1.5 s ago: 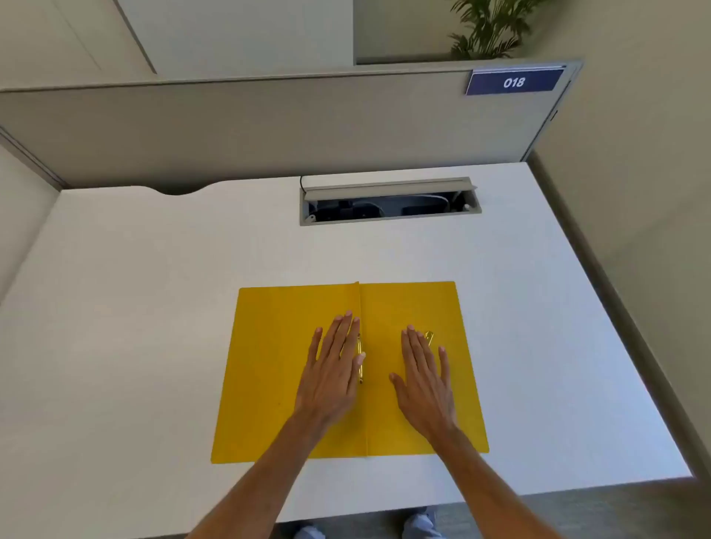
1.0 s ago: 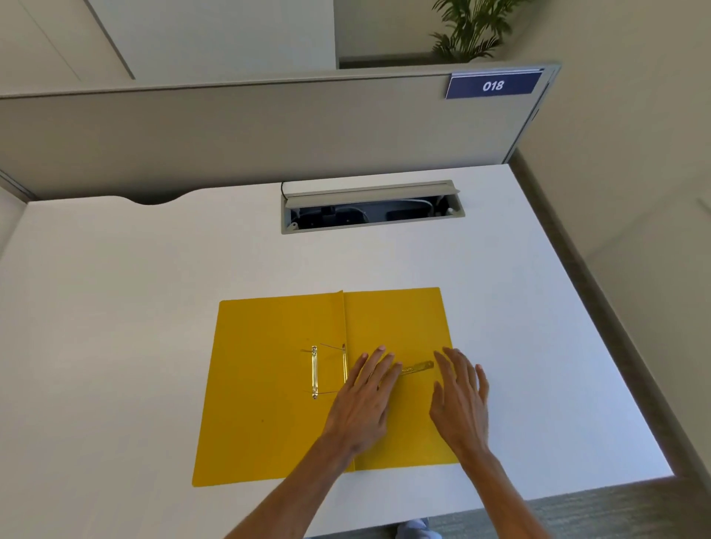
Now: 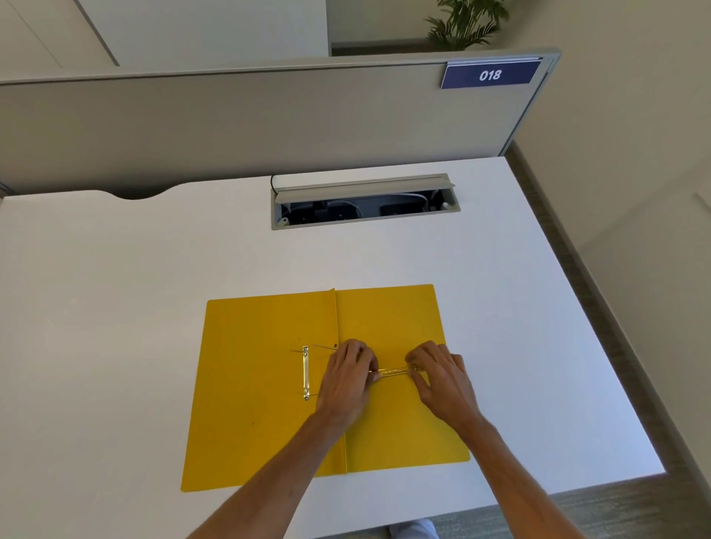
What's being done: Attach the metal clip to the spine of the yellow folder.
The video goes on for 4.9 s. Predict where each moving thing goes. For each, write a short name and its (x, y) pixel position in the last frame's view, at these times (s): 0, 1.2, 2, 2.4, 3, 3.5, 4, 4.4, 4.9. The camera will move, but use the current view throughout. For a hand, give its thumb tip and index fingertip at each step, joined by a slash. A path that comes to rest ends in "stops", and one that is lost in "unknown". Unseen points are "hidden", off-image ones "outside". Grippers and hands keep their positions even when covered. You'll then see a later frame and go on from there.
gold metal clip strip: (394, 372) (324, 388) (341, 387) (351, 389) (330, 393) stops
left hand: (381, 371)/(375, 361) (292, 367)/(297, 352) (335, 410)/(343, 376) (346, 399)/(345, 382) (341, 403)/(342, 380) stops
right hand: (410, 373)/(409, 362) (343, 378)/(343, 375) (353, 373)/(358, 378) (363, 372)/(362, 378) (348, 378)/(352, 376) stops

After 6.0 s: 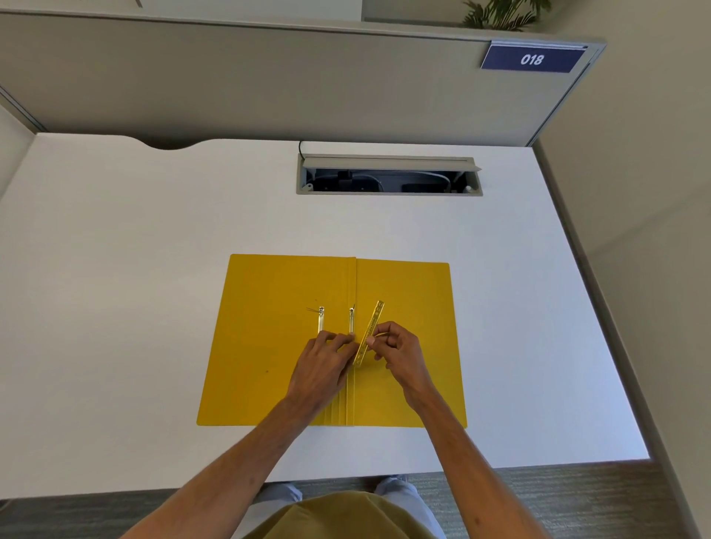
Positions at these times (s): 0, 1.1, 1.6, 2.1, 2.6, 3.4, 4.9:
gold metal clip strip: (370, 332) (365, 329) (354, 329) (353, 328) (354, 330) stops
left hand: (350, 361)/(354, 344) (350, 361)/(356, 340) (327, 324)/(325, 300) (348, 314)/(357, 302) (350, 314)/(363, 303) (341, 341)/(348, 324) (354, 347)/(354, 328)
right hand: (369, 337)/(371, 336) (363, 338)/(367, 335) (355, 336)/(356, 333) (357, 332)/(355, 333) (357, 335)/(357, 335) (357, 334)/(356, 333) (361, 365)/(359, 365)

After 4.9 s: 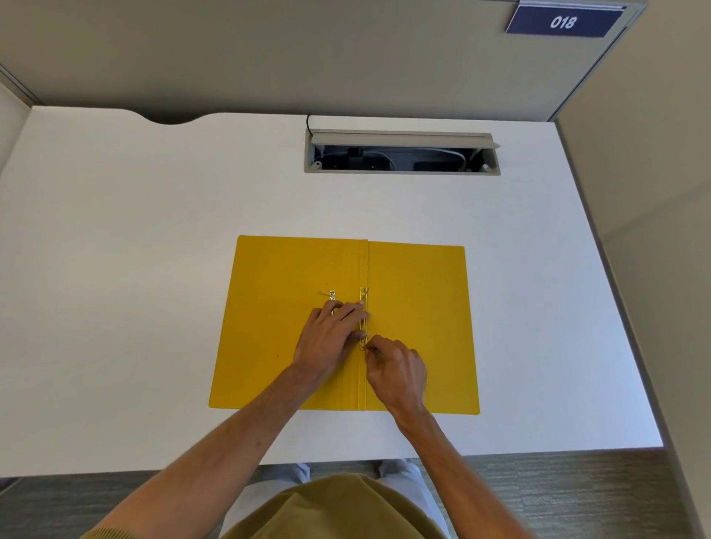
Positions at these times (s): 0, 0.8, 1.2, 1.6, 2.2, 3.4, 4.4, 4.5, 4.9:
left hand: (365, 332)/(365, 313) (366, 331)/(364, 313) (358, 326)/(364, 313) (360, 323)/(362, 309) (365, 329)/(364, 308) (345, 333)/(363, 311) (355, 341)/(362, 306) (363, 340)/(362, 306) (364, 350)/(361, 310)
right hand: (372, 351)/(370, 351) (369, 358)/(364, 360) (367, 365)/(369, 367) (383, 313)/(381, 307) (378, 288)/(375, 290) (366, 282)/(363, 282) (372, 280)/(372, 282) stops

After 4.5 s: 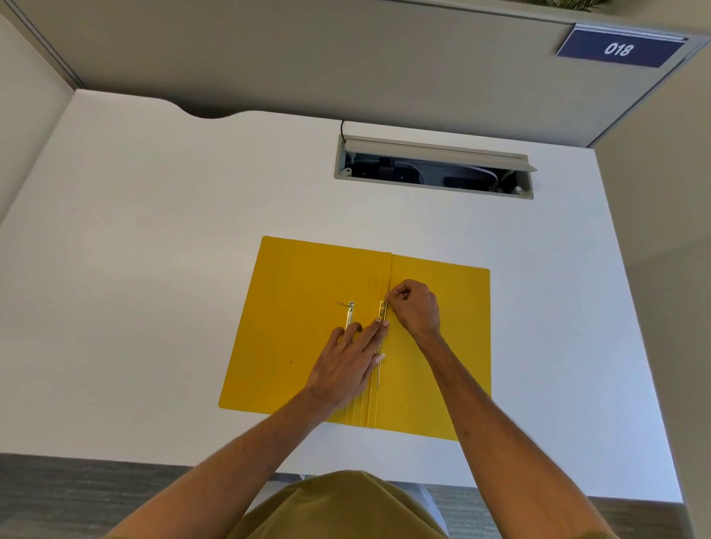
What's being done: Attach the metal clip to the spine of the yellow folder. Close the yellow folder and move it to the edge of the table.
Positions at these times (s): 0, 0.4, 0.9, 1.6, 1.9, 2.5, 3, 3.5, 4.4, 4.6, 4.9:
yellow folder: (368, 336) (368, 336) (368, 336) (365, 339) (364, 342) (442, 361) (452, 350) (442, 348) (433, 331) (385, 305) (309, 250)
left hand: (379, 355)/(381, 321) (379, 366)/(380, 325) (334, 341)/(326, 308) (261, 316)/(237, 314) (248, 297)/(245, 305) (411, 312)/(426, 305) (432, 380)/(435, 345) (426, 382)/(433, 349) (383, 326)/(373, 300) (330, 298)/(320, 273) (250, 242)/(239, 232)
right hand: (394, 297)/(393, 299) (394, 297)/(392, 300) (367, 308)/(373, 281) (308, 358)/(314, 311) (301, 348)/(311, 301) (437, 322)/(440, 324) (508, 361)/(511, 361) (467, 375)/(478, 340) (483, 336)/(499, 325) (439, 308)/(441, 304) (362, 246)/(361, 247)

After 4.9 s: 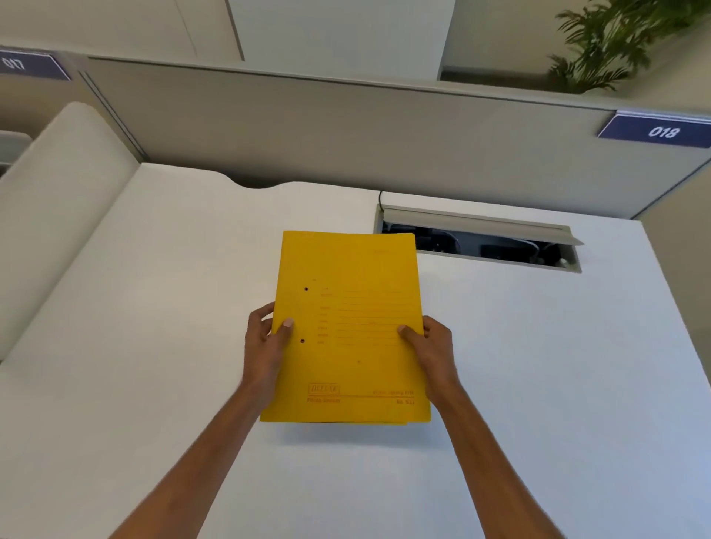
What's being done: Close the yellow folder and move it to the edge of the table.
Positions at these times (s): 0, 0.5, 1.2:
yellow folder: (348, 326) (323, 262) (320, 255)
left hand: (288, 316)/(279, 304) (275, 253)/(269, 248) (281, 252)/(263, 238)
right hand: (403, 323)/(402, 323) (363, 261)/(372, 258) (357, 252)/(372, 251)

